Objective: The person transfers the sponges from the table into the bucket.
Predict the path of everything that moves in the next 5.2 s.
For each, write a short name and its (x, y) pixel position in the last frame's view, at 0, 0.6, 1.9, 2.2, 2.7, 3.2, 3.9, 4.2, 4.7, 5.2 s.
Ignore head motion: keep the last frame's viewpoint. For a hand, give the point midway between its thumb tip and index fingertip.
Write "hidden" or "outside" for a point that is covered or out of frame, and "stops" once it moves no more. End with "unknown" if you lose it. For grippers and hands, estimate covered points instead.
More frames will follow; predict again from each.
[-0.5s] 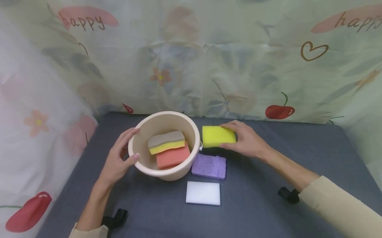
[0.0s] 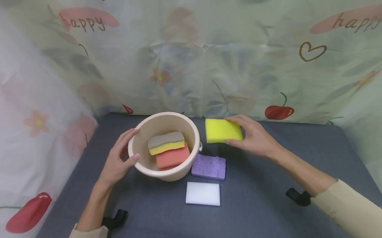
yellow sponge: (223, 131) (218, 125) (176, 141) (168, 142) (166, 147) (169, 153) stops
right hand: (224, 130) (220, 126) (179, 138) (172, 140) (172, 145) (173, 145) (194, 139) (199, 140) (207, 145) (212, 152)

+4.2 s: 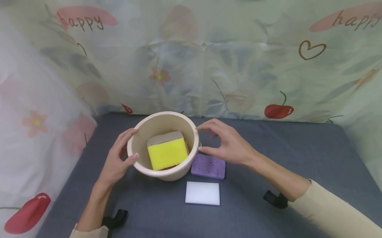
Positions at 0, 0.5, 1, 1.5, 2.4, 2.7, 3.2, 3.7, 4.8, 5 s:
purple sponge: (208, 167) (208, 167) (208, 167) (208, 167) (207, 166) (209, 166) (214, 160) (221, 149) (218, 130) (214, 128)
right hand: (198, 140) (207, 145) (211, 153) (213, 160) (209, 165) (210, 164) (217, 159) (223, 148) (221, 131) (216, 129)

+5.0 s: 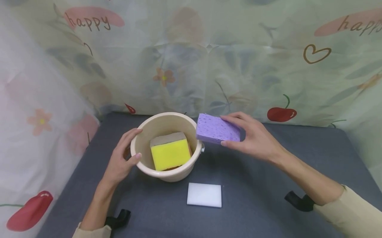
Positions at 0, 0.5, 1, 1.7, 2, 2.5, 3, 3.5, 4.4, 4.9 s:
purple sponge: (218, 130) (203, 127) (187, 130) (169, 133) (167, 133) stops
right hand: (220, 130) (205, 128) (190, 130) (174, 132) (171, 132) (171, 130) (178, 131) (194, 134) (210, 157) (211, 170)

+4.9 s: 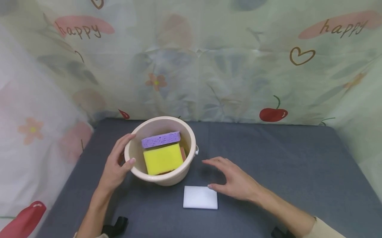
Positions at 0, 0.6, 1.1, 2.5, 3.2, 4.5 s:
white sponge: (201, 198) (201, 198) (200, 198) (198, 205) (190, 184) (169, 147)
right hand: (205, 172) (203, 190) (200, 195) (199, 199) (193, 182) (173, 146)

